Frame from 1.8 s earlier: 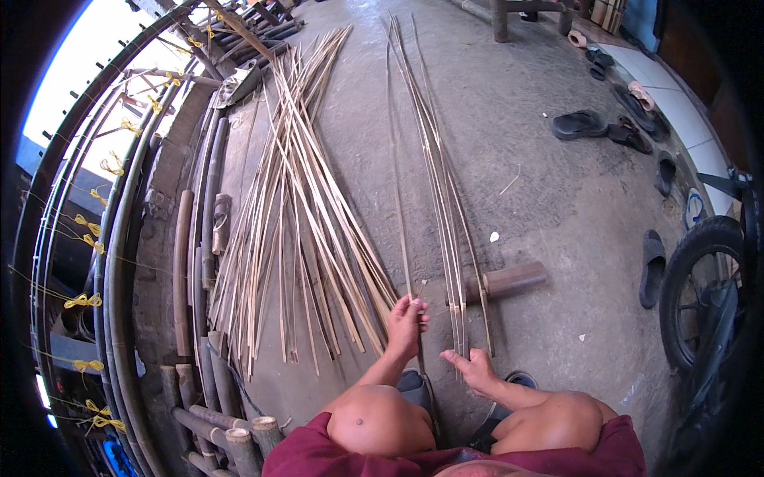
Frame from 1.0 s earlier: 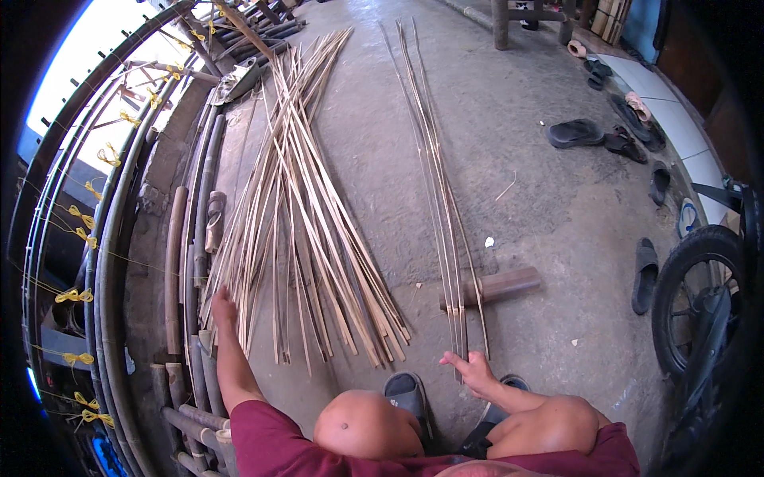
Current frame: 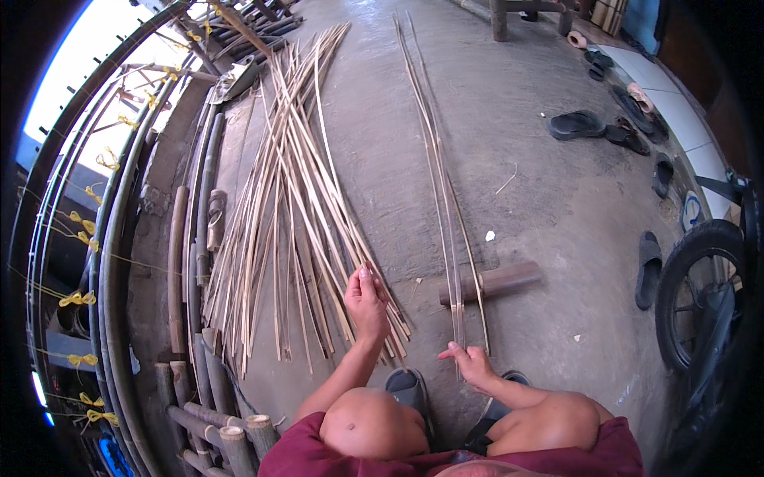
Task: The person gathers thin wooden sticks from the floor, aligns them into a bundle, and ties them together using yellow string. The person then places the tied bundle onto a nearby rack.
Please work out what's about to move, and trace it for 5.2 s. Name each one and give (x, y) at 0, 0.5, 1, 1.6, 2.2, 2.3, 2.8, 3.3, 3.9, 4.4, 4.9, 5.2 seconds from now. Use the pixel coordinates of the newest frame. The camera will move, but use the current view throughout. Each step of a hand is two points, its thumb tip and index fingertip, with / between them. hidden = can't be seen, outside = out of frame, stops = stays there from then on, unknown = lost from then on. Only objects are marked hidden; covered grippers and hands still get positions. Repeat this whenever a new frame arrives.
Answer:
long bamboo strip with nodes: (458, 205) (458, 205) (458, 205) (458, 205) (454, 197) (457, 196) (456, 195) (455, 194) (460, 208) (453, 224) (447, 227) (457, 192)
thin bamboo strip: (333, 173) (315, 173) hidden hidden hidden hidden hidden hidden hidden hidden hidden hidden
thin bamboo strip: hidden (437, 191) (424, 195) (277, 171) hidden hidden hidden hidden hidden hidden hidden hidden
thin bamboo strip: hidden hidden hidden hidden (427, 191) (430, 189) (351, 183) (315, 183) hidden hidden hidden hidden
thin bamboo strip: hidden hidden hidden hidden (433, 191) (436, 189) (436, 189) (438, 190) (430, 206) (432, 221) (437, 230) (365, 189)
left hand: (366, 270)/(375, 266) (354, 256)/(359, 257) (433, 289)/(438, 287) (270, 263)/(267, 258) (356, 257)/(355, 253) (418, 265)/(422, 269) (366, 266)/(377, 265) (360, 272)/(359, 267) (451, 304)/(454, 305) (451, 306)/(455, 305) (452, 306)/(455, 308) (374, 290)/(380, 292)
right hand: (452, 345)/(443, 360) (456, 345)/(446, 358) (448, 344)/(438, 354) (464, 338)/(451, 352) (450, 326)/(437, 345) (449, 329)/(435, 348) (455, 334)/(443, 350) (461, 331)/(449, 345) (467, 334)/(466, 323) (472, 331)/(469, 318) (471, 339)/(466, 328) (484, 324)/(484, 316)

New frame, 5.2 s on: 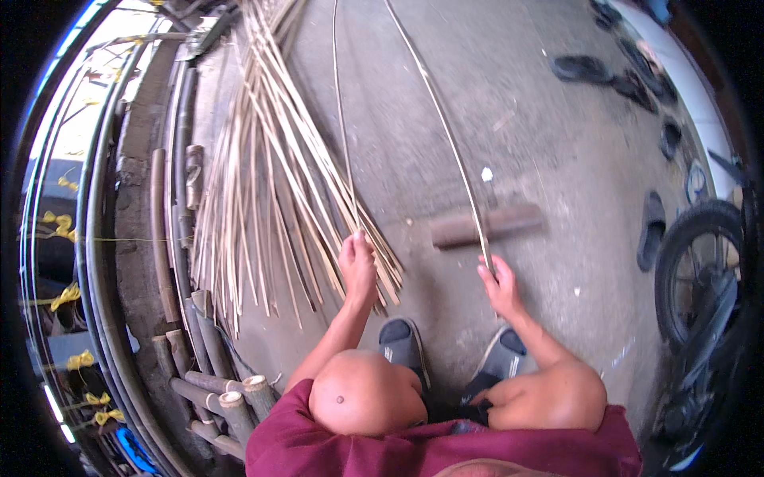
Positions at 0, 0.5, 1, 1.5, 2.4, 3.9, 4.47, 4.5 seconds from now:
short thick bamboo log: (487, 225) (487, 225) (487, 225) (523, 220) (683, 310) hidden hidden hidden
long bamboo strip with nodes: (448, 125) (433, 108) (405, 132) (384, 128) (65, 122) hidden hidden hidden
thin bamboo strip: (343, 125) (220, 145) hidden hidden hidden hidden hidden hidden
left hand: (359, 236)/(366, 237) (214, 248)/(214, 245) (387, 208)/(391, 204) (394, 210)/(402, 209) unknown
right hand: (479, 270)/(479, 261) (479, 260)/(479, 253) (431, 281)/(431, 263) (534, 258)/(546, 229) (574, 406)/(575, 397) outside/(378, 36) unknown

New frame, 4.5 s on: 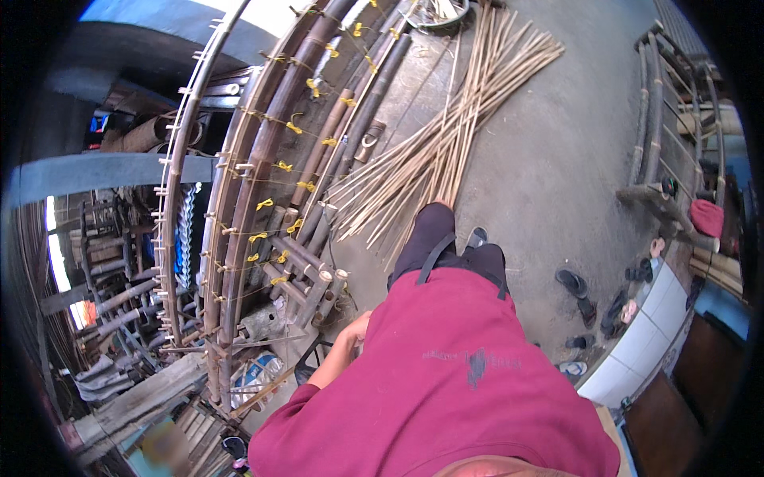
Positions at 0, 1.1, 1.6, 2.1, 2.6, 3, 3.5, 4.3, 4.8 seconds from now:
left hand: (391, 319)/(394, 313) (415, 216)/(412, 219) (460, 93)/(447, 92) (454, 107)/(437, 104) (448, 113)/(442, 119) (448, 113)/(444, 125) (453, 117)/(449, 127) (447, 116)/(448, 129) (452, 120)/(446, 131)
right hand: (518, 349)/(517, 350) (561, 246)/(561, 244) (545, 133)/(548, 131) (490, 118)/(492, 132) (486, 127)/(477, 138) (482, 126)/(473, 135) (477, 123)/(473, 133) (474, 127)/(464, 135) (468, 141)/(461, 145)

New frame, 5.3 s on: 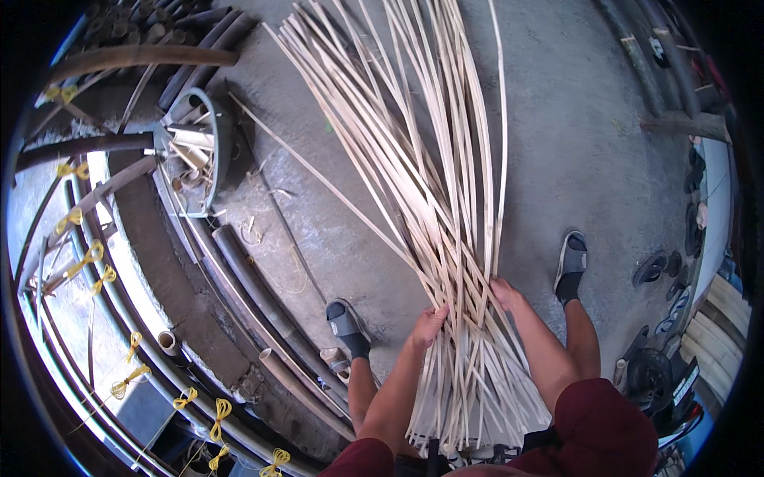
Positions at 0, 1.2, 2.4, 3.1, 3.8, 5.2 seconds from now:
bundle of thin bamboo strips: (463, 280) (334, 12) stops
left hand: (449, 304)/(454, 307) (425, 318)/(410, 311) unknown
right hand: (482, 277)/(474, 283) (598, 279)/(597, 278) (376, 428)/(395, 382) outside unknown

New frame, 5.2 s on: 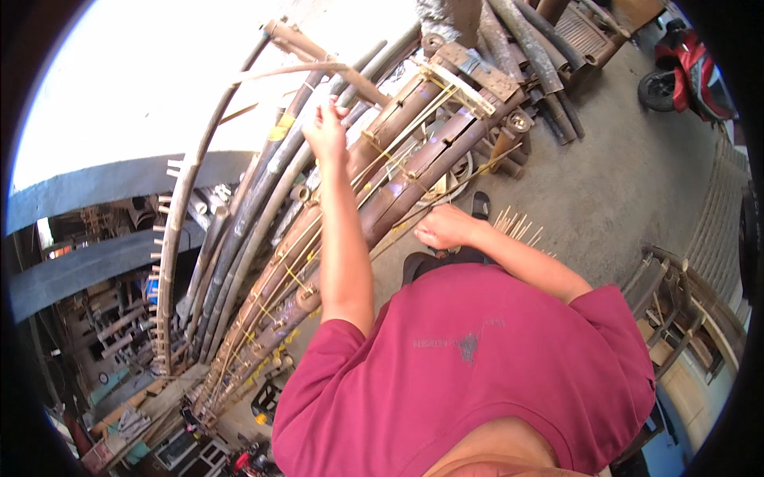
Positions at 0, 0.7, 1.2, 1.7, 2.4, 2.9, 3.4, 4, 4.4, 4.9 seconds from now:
long bamboo strip with nodes: (313, 244) (313, 244) (355, 185) (359, 187) (344, 192) (290, 282) (291, 268) (315, 233) (269, 308) (263, 317)
yellow string hank: (282, 126) (471, 237) (571, 19) (291, 69) (466, 185) (501, 198) hidden hidden hidden hidden
yellow string hank: hidden hidden hidden hidden hidden (342, 238) (271, 186) (281, 116) hidden hidden
yellow string hank: hidden hidden hidden hidden hidden hidden hidden hidden (299, 288) (180, 254)
left hand: (334, 110)/(340, 109) (355, 101)/(348, 103) (437, 102)/(430, 97) (429, 100)/(428, 102) (335, 100)/(332, 100) (334, 220)/(325, 213) (325, 217)/(327, 209) (298, 168)/(300, 168) (302, 267)/(296, 260) (292, 262)/(295, 257)
right hand: (418, 234)/(435, 234) (451, 209)/(449, 207) (453, 97)/(441, 103) (442, 111)/(451, 116) (456, 184)/(459, 179) (369, 223)/(363, 230) (281, 233)/(292, 231) (370, 273)/(372, 266) (310, 280)/(302, 283) (274, 303)/(294, 303)

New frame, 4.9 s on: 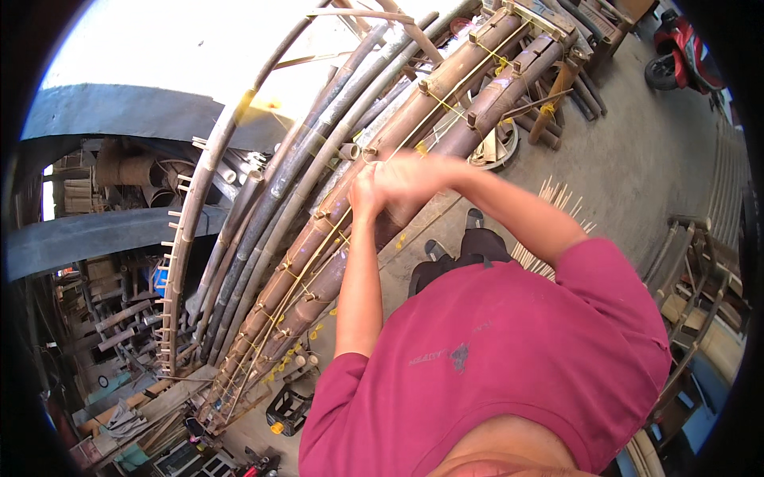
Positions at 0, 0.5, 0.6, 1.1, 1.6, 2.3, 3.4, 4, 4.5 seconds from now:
long bamboo strip with nodes: (328, 238) (356, 198) (356, 198) (297, 272) (299, 271) (304, 265) (300, 271) (275, 305) (266, 318)
yellow string hank: (257, 105) (314, 144) (315, 135) hidden hidden hidden hidden hidden hidden
yellow string hank: hidden hidden hidden (322, 155) (426, 303) (379, 264) (379, 264) hidden hidden
yellow string hank: hidden hidden hidden hidden hidden (323, 322) (315, 325) (294, 349) (236, 316)
left hand: (381, 164)/(381, 165) (350, 127)/(350, 129) (346, 134)/(345, 134) (339, 220)/(336, 211) (336, 214)/(341, 213) (287, 257)/(285, 251) (294, 260)/(300, 257) (255, 291)/(258, 283) (274, 299)/(281, 293)
right hand: (371, 188)/(395, 193) (411, 237)/(416, 231) (399, 252)/(398, 244) (271, 230)/(281, 232) (362, 282)/(380, 280) (354, 303)/(346, 295) (325, 329)/(341, 328) (305, 341)/(304, 337) (239, 291)/(252, 284)

